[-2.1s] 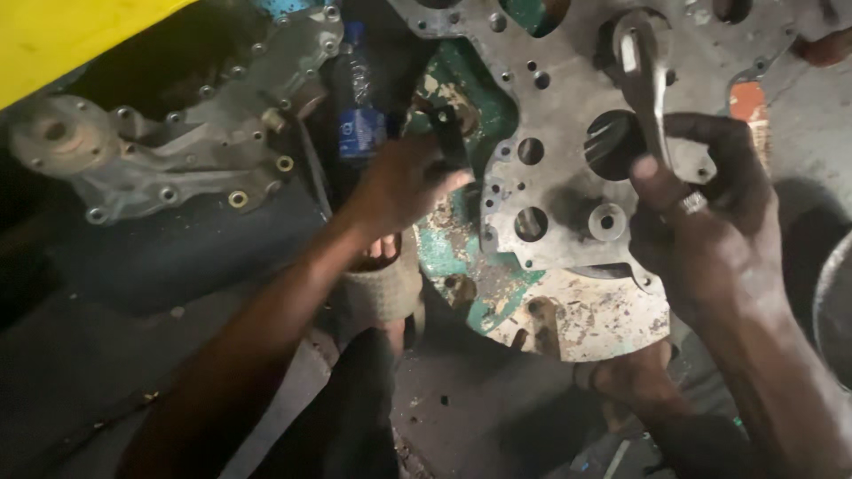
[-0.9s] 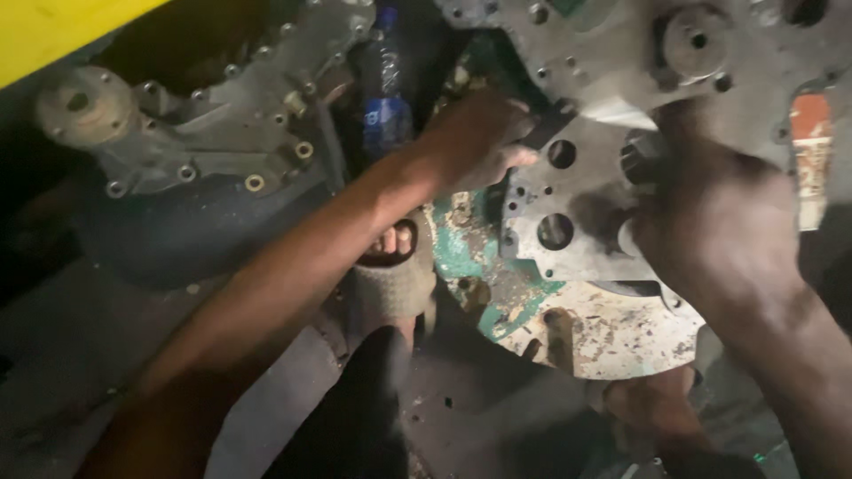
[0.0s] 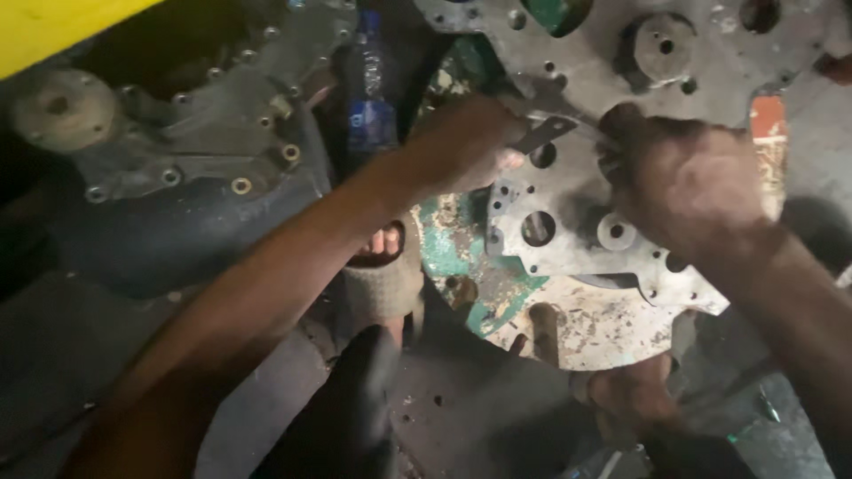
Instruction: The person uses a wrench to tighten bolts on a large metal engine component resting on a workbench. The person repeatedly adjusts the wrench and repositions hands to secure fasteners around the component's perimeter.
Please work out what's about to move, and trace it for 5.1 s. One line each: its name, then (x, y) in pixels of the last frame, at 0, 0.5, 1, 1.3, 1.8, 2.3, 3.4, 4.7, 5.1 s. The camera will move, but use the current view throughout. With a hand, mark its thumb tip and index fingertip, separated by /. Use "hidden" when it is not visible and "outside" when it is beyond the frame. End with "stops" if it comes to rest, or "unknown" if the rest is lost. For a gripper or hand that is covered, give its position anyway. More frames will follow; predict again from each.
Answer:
large silver open-end wrench: (586, 120) (659, 82) (689, 70) (684, 67) (701, 59) (660, 64) (641, 70) (643, 176) (640, 71)
flat metal scraper blade: (543, 134) (540, 122) (544, 118) (545, 118) (547, 116) (545, 117) (546, 125) (539, 116) (557, 121)
left hand: (492, 157)/(517, 144) (485, 145)/(507, 137) (524, 159)/(507, 143) (524, 158)/(507, 141) (512, 156)/(518, 130) (525, 160)/(514, 143) (504, 157)/(513, 144) (531, 149)/(505, 147) (511, 147)/(531, 138)
right hand: (625, 165)/(627, 138) (638, 153)/(635, 132) (653, 111)/(658, 82) (641, 119)/(653, 71) (646, 131)/(650, 86) (660, 139)/(659, 80) (583, 192)/(626, 132) (642, 219)/(627, 219) (647, 74)/(627, 118)

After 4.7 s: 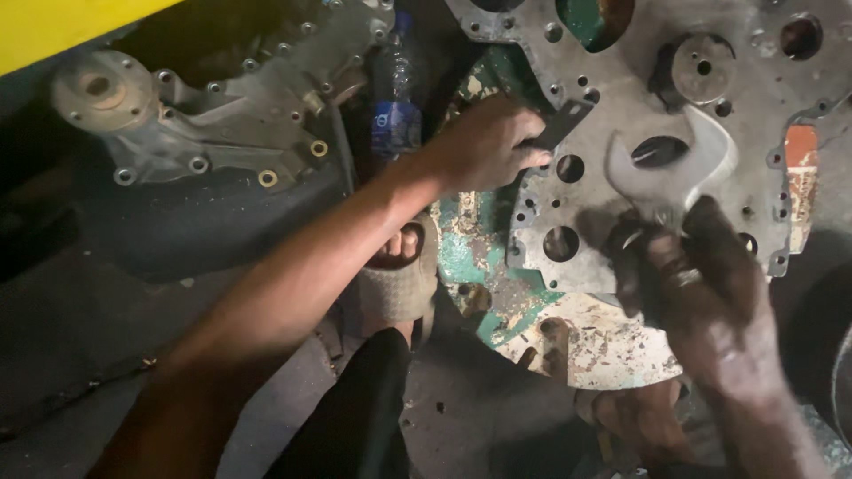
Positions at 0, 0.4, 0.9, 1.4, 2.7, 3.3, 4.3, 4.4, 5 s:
large silver open-end wrench: (668, 193) (674, 85) (686, 82) (693, 76) (554, 80) (549, 77) (559, 80) (556, 88) (541, 109)
flat metal scraper blade: (560, 125) (578, 132) (582, 127) (573, 115) (534, 141) (541, 144) (539, 145) (538, 148) (529, 156)
left hand: (550, 158)/(523, 154) (529, 154)/(550, 147) (537, 156)/(557, 142) (553, 155)/(549, 138) (543, 162)/(532, 152) (543, 167)/(533, 164) (544, 166)/(530, 166) (543, 165)/(530, 164) (539, 166)/(524, 168)
right hand: (664, 237)/(647, 236) (681, 88)/(656, 132) (653, 139)/(656, 107) (703, 67)/(674, 100) (579, 112)/(530, 46) (591, 124)/(556, 49) (602, 138)/(567, 68) (602, 154)/(563, 73) (603, 145)/(566, 71)

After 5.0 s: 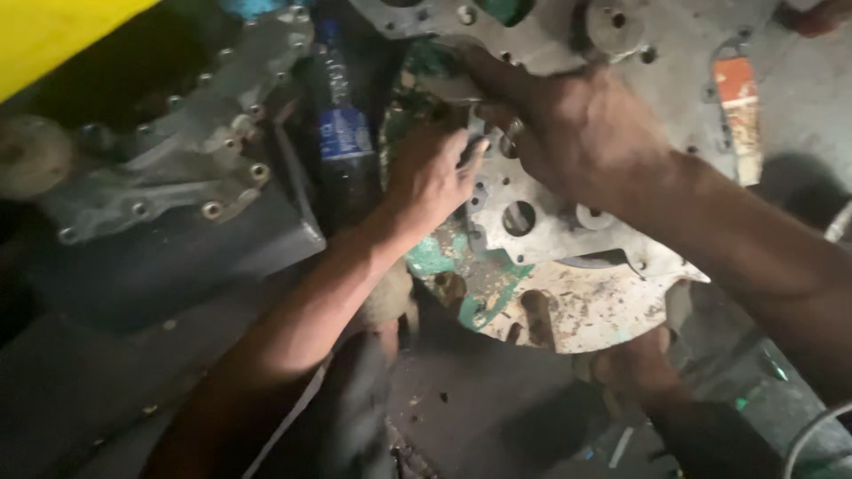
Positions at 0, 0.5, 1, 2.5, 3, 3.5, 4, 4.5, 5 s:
large silver open-end wrench: (459, 88) (458, 83) (458, 81) (468, 84) (477, 70) (488, 52) (468, 82) (545, 15) (490, 72)
right hand: (527, 112)/(472, 47) (519, 113)/(472, 44) (526, 131)/(457, 73) (519, 128)/(494, 54) (574, 78)/(555, 47) (550, 89)/(510, 53) (527, 105)/(489, 49) (533, 75)/outside (535, 130)/(478, 55)

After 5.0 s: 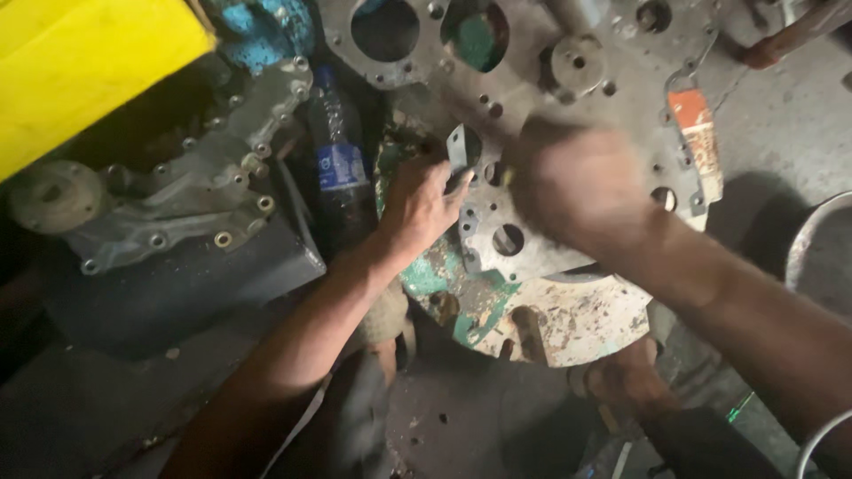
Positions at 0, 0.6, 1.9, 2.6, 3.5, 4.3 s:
large silver open-end wrench: (473, 113) (492, 38) (498, 52) (473, 105) (648, 174) (661, 117)
flat metal scraper blade: (457, 153) (458, 153) (461, 155) (461, 155) (449, 122) (529, 70)
left hand: (471, 177)/(450, 182) (472, 176)/(453, 182) (478, 177)/(463, 179) (479, 179)/(462, 180) (454, 151)/(460, 141) (529, 123)/(534, 102)
right hand: (515, 162)/(461, 100) (533, 106)/(496, 27) (532, 129)/(510, 56) (550, 160)/(499, 92) (626, 244)/(627, 221) (671, 161)/(643, 161)

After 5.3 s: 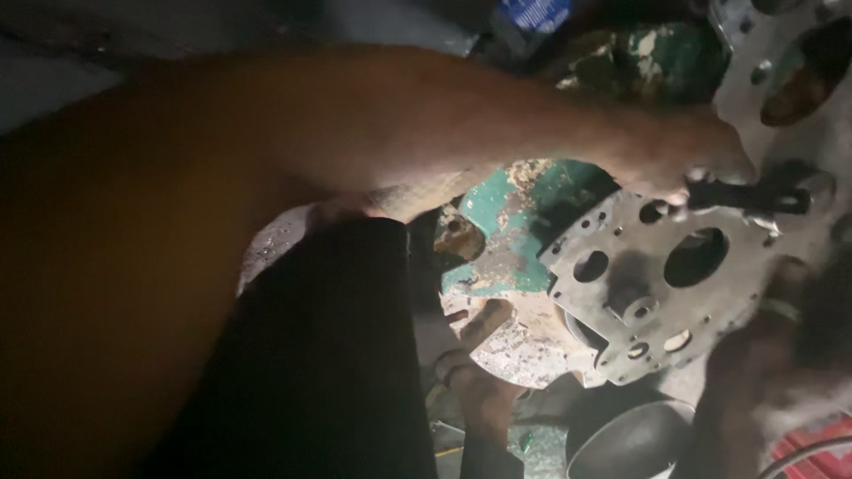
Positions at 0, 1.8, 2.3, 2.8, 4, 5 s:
large silver open-end wrench: hidden (717, 432) (639, 398) (645, 370) hidden (649, 358)
flat metal scraper blade: (748, 198) hidden hidden outside (570, 282) (556, 320)
grey metal engine plate with holes: (745, 233) (713, 202) (674, 174) (662, 233) (688, 315) (669, 326)
right hand: (804, 283)/(801, 268) (703, 386)/(691, 354) (612, 400)/(612, 369) (618, 358)/(608, 351) (587, 421)/(586, 403) (640, 392)/(604, 356)

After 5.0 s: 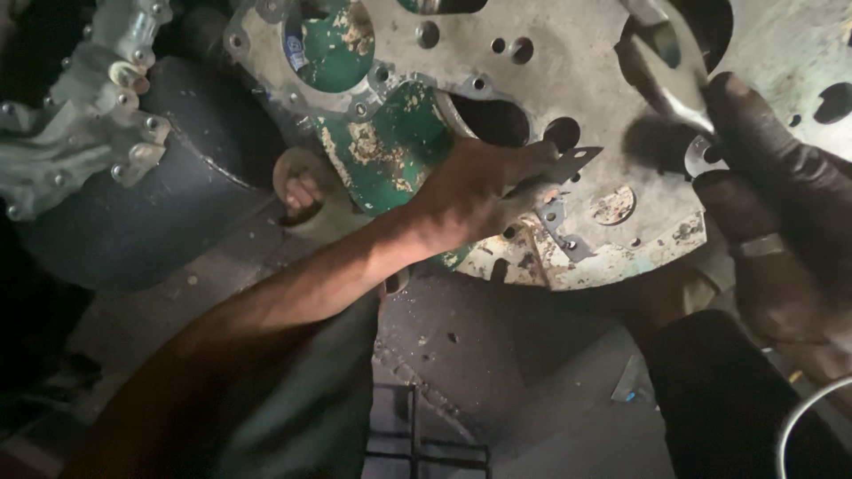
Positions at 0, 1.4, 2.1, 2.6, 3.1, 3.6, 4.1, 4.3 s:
large silver open-end wrench: (676, 82) (594, 173) (698, 139) (798, 115) (673, 301) (593, 420) outside outside
flat metal scraper blade: (562, 169) hidden (603, 174) (610, 148) (487, 286) (405, 378) (346, 444) outside
left hand: (548, 193)/(565, 168) (540, 203)/(551, 182) (580, 194)/(602, 171) (583, 184)/(601, 128) (423, 222)/(429, 198) (332, 251)/(323, 230) (401, 309)/(385, 288) (389, 328)/(371, 307)
right hand: (690, 132)/(650, 137) (655, 259)/(647, 176) (723, 250)/(719, 165) (803, 230)/(795, 181) (648, 266)/(647, 243) (617, 316)/(618, 294) (514, 352)/(517, 342) (525, 314)/(530, 308)

